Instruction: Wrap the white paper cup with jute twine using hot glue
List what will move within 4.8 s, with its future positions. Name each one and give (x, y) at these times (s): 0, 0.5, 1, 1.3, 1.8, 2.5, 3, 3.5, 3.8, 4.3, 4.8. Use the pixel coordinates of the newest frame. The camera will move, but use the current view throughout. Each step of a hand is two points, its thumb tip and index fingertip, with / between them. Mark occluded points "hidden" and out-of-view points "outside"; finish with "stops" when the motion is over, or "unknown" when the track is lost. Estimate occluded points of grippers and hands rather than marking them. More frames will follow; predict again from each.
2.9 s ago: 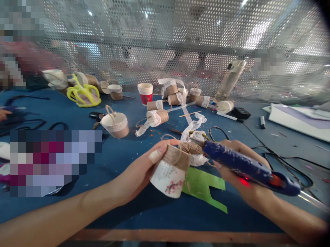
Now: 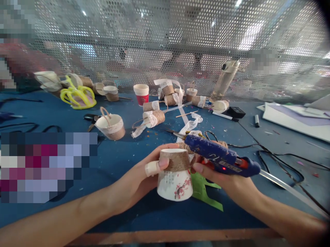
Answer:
white paper cup partly wrapped in twine: (175, 175) (176, 173) (178, 172) (176, 173) (160, 175) (173, 215) (175, 209) (161, 215) (163, 201) (166, 164) (163, 160)
blue hot glue gun: (221, 156) (220, 158) (219, 156) (217, 157) (219, 150) (214, 156) (222, 148) (204, 121) (206, 126) (234, 170) (228, 181)
long spool of jute twine: (186, 146) (186, 146) (186, 146) (186, 146) (186, 146) (193, 151) (192, 149) (183, 137) (186, 133) (194, 140) (194, 140)
left hand: (167, 158)/(181, 149) (171, 159)/(177, 149) (173, 166)/(178, 149) (171, 162)/(180, 151) (154, 147)/(179, 152) (171, 183)/(197, 182) (173, 170)/(188, 182) (159, 190)/(189, 174) (155, 177)/(181, 157) (160, 143)/(172, 137) (163, 150)/(171, 140)
right hand: (193, 165)/(199, 162) (193, 167)/(199, 164) (194, 166)/(200, 163) (192, 167)/(199, 163) (194, 159)/(198, 154) (192, 165)/(193, 156) (196, 155)/(196, 150) (176, 134)/(177, 122) (190, 132)/(191, 126) (207, 168)/(219, 169) (211, 165)/(220, 174)

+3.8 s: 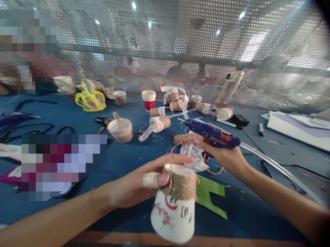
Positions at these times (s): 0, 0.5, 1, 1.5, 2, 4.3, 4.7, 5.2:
white paper cup partly wrapped in twine: (175, 202) (174, 169) (171, 165) (173, 165) (171, 164) (167, 161) (178, 172) (180, 169)
blue hot glue gun: (212, 134) (239, 178) (233, 188) (232, 192) (237, 188) (243, 184) (229, 169) (233, 164)
long spool of jute twine: (193, 140) (200, 147) stops
left hand: (168, 180)/(190, 163) (169, 149)/(180, 143) (171, 155)/(179, 145) (173, 157)/(181, 147) (166, 153)/(172, 138) (160, 140)/(170, 139) (169, 151)/(180, 146) (170, 151)/(178, 145)
right hand: (197, 139)/(197, 133) (213, 174)/(224, 176) (216, 172)/(225, 181) (221, 169)/(226, 182) (221, 176)/(232, 181) (221, 177)/(233, 185) (201, 176)/(211, 170) (203, 174)/(207, 169)

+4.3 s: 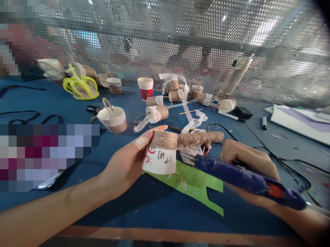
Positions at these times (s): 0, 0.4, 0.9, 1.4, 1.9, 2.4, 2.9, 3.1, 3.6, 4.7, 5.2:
white paper cup partly wrapped in twine: (161, 153) (174, 166) (175, 162) (177, 165) (179, 166) (181, 169) (180, 171) (175, 168) (163, 174) hidden hidden
blue hot glue gun: (247, 181) (232, 164) (236, 157) (239, 150) (234, 147) (229, 148) (225, 151) (224, 151) (221, 148) (228, 127) (222, 123)
long spool of jute twine: (200, 139) (200, 139) (200, 139) (200, 139) (200, 139) (200, 139) (200, 139) (200, 139) (200, 139) (198, 126) (201, 123)
left hand: (153, 129)/(166, 129) (164, 143)/(176, 137) (165, 142)/(174, 136) (165, 147)/(177, 142) (165, 148)/(174, 151) (165, 154)/(175, 156) (168, 151)/(181, 154) (163, 139)/(179, 150) (161, 146)/(180, 146) unknown
right hand: (222, 173)/(236, 181) (198, 171)/(211, 164) (201, 168)/(207, 162) (204, 160)/(208, 163) (201, 161)/(205, 163) (198, 162)/(202, 161) (196, 164)/(199, 155) (195, 164)/(198, 156) (198, 155)/(198, 148) (213, 132)/(217, 126) (216, 126)/(217, 120)

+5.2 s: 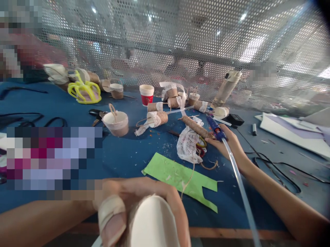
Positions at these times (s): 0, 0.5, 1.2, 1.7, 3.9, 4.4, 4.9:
white paper cup partly wrapped in twine: hidden hidden (152, 216) (145, 210) (146, 203) (140, 213) (149, 199)
blue hot glue gun: (216, 129) (225, 127) (219, 132) (253, 100) (238, 131) (243, 129) (252, 125)
long spool of jute twine: (197, 128) (196, 128) (204, 126) (208, 127) stops
right hand: (211, 131)/(212, 126) (209, 133)/(213, 128) (205, 138)/(205, 132) (225, 113)/(233, 110) (224, 136)/(218, 138) unknown

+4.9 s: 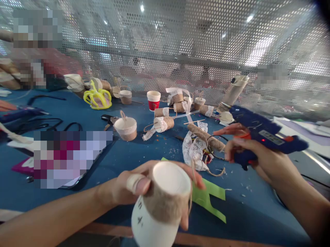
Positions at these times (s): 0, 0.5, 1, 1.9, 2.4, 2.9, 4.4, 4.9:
white paper cup partly wrapped in twine: (161, 204) (168, 157) (177, 170) (180, 172) (179, 176) (180, 178) (172, 159) (170, 162)
blue hot glue gun: (262, 134) (238, 153) (222, 169) (220, 172) (219, 177) (226, 179) (243, 171) (235, 186)
left hand: (154, 180)/(203, 176) (163, 139)/(175, 140) (177, 154)/(185, 156) (181, 155)/(188, 159) (181, 157)/(187, 167) (184, 159)/(191, 168) (168, 141)/(171, 127) (167, 147)/(167, 128)
right hand: (233, 137)/(225, 133) (215, 161)/(215, 172) (197, 173)/(200, 165) (198, 171)/(203, 169) (198, 177)/(206, 176) (201, 175)/(209, 174) (213, 169)/(220, 172) (214, 184)/(223, 189)

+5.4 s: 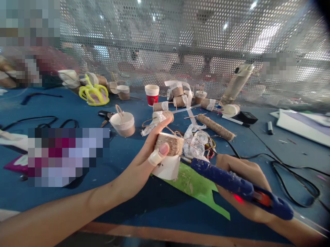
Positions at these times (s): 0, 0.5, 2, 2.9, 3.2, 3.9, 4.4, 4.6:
blue hot glue gun: (237, 187) (238, 191) (238, 190) (239, 193) (241, 197) (240, 195) (240, 195) (242, 199)
left hand: (163, 142)/(167, 121) (166, 147)/(168, 121) (159, 138)/(169, 128) (157, 135)/(171, 131) (158, 136)/(172, 130) (156, 135)/(171, 129) (155, 133)/(173, 131) (156, 135)/(173, 133)
right hand: (215, 182)/(230, 187) (214, 182)/(234, 187) (217, 182)/(234, 188) (217, 186)/(235, 190) (217, 186)/(235, 192) (219, 188)/(238, 192) stops

